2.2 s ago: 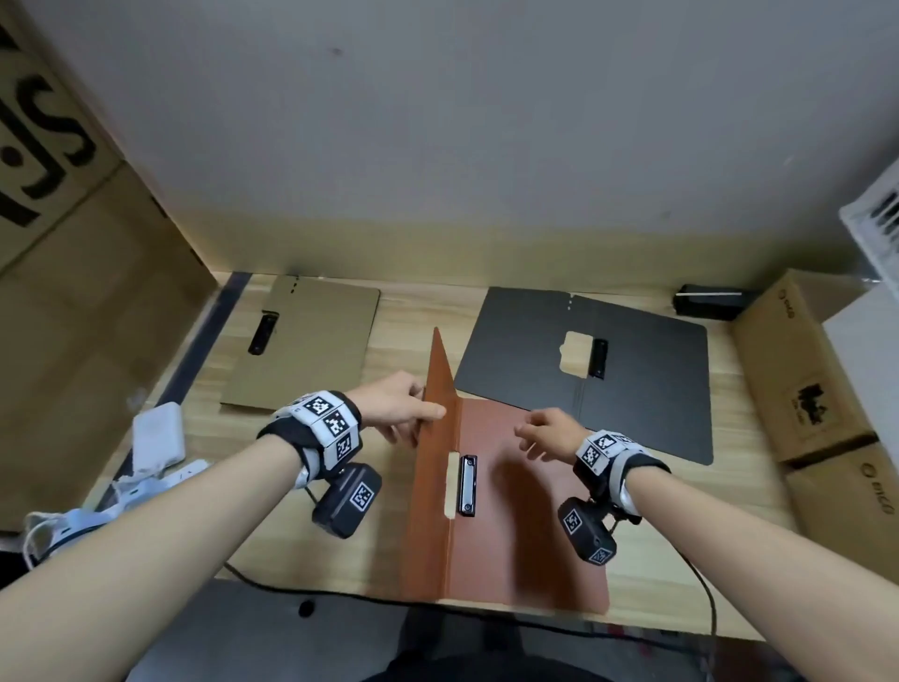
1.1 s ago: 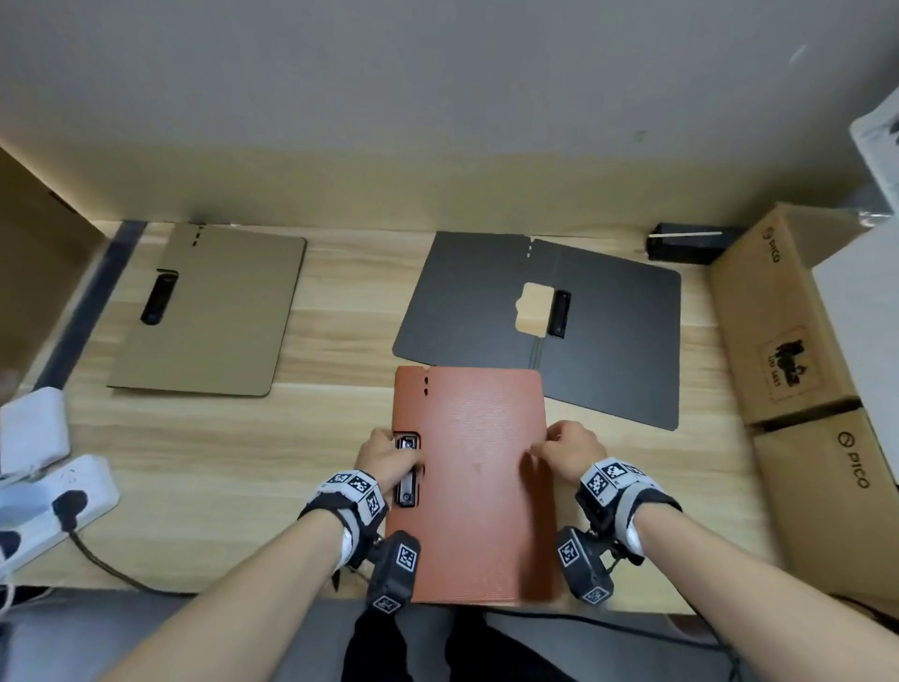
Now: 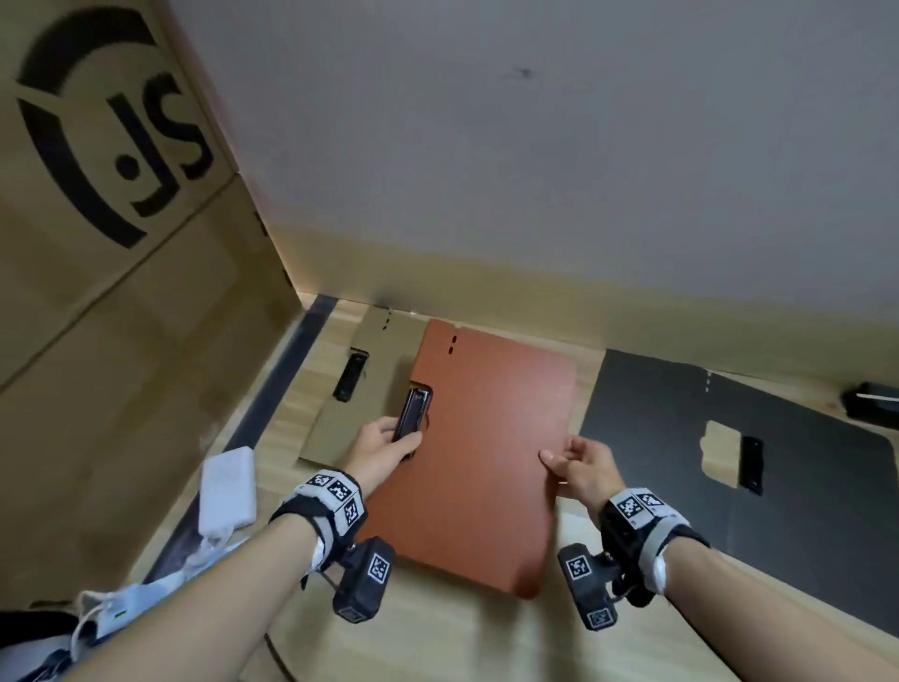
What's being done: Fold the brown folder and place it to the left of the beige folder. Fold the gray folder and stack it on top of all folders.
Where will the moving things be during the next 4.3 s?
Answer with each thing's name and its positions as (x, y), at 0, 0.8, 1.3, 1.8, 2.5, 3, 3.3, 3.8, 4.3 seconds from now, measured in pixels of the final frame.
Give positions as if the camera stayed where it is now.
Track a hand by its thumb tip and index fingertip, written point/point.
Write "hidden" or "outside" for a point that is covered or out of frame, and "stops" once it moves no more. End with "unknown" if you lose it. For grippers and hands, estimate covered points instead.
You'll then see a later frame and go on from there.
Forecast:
brown folder: (475, 453) (388, 383) (467, 446) (524, 469) (566, 488) stops
gray folder: (737, 471) (737, 471) (737, 471) (729, 473) (718, 483) (717, 524) (716, 523) (663, 498) (723, 509)
left hand: (424, 434)/(415, 427) (363, 404)/(345, 387) (428, 464)/(401, 434) (483, 463)/(454, 406) (623, 538)/(606, 496) (643, 542)/(599, 507) (638, 522)/(607, 511) (631, 487)/(631, 431) (839, 511)/(832, 515)
right hand: (540, 458)/(557, 459) (441, 420)/(462, 412) (517, 488)/(530, 481) (631, 494)/(631, 479) (745, 565)/(727, 525) (806, 586)/(788, 547) (785, 596)/(791, 540) (714, 565)/(707, 514) (879, 494)/(854, 504)

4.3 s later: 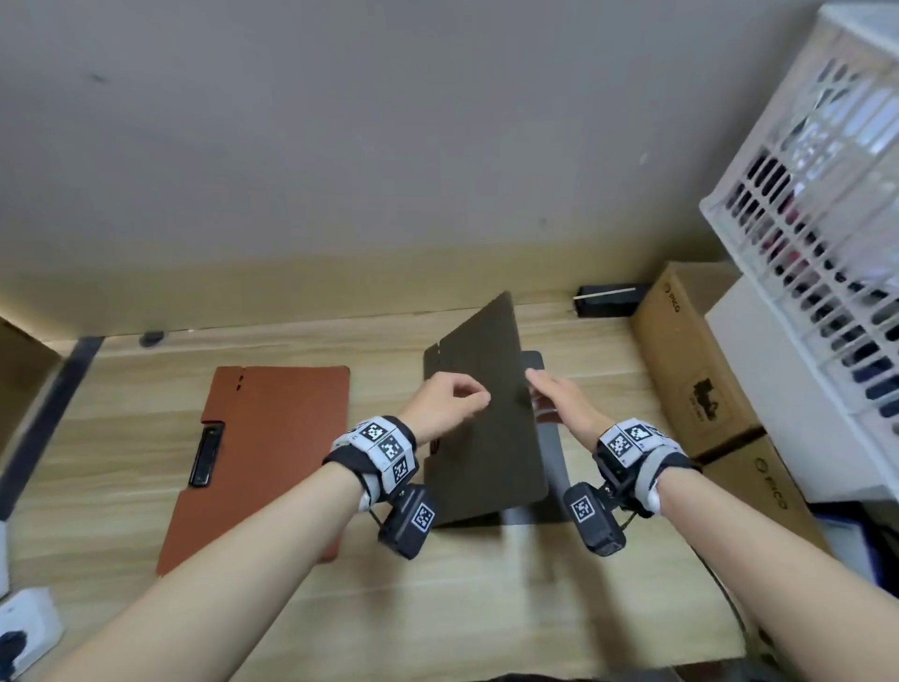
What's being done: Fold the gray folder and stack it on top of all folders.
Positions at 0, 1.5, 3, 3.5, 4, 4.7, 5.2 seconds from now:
brown folder: (267, 453) (267, 453) (328, 291) (290, 269) (307, 281) (303, 275) (295, 273)
gray folder: (487, 422) (321, 473) (413, 376) (405, 373) (405, 375) (394, 377) (392, 371)
left hand: (487, 395)/(490, 400) (206, 479)/(192, 466) (315, 380)/(293, 351) (279, 311)/(248, 271) (259, 266)/(263, 274) (250, 265)/(271, 280) (250, 278)/(268, 273)
right hand: (526, 372)/(516, 386) (332, 457)/(355, 448) (414, 346)/(427, 328) (403, 280)/(424, 269) (425, 254)/(428, 299) (414, 262)/(394, 274) (412, 249)/(397, 265)

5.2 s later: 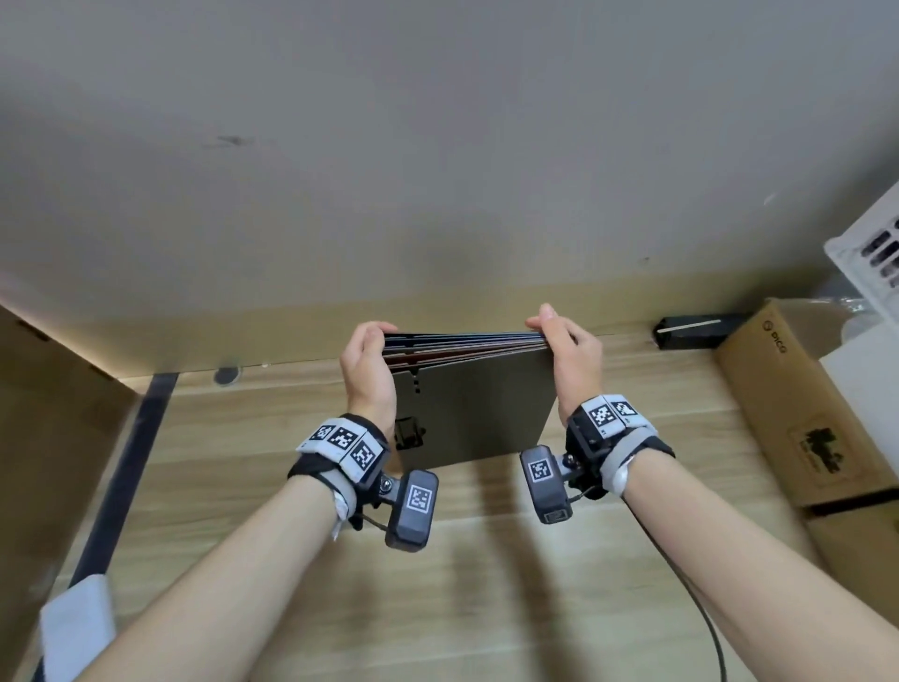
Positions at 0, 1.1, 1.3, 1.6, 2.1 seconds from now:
gray folder: (471, 408) (435, 401) (381, 429) (285, 450) (211, 449)
left hand: (375, 339)/(397, 335) (385, 430)/(374, 415) (326, 429)/(326, 419) (232, 441)/(221, 441) (154, 442)/(154, 442)
right hand: (547, 310)/(526, 324) (488, 390)/(484, 388) (426, 413)/(429, 418) (322, 452)/(340, 436) (230, 458)/(275, 441)

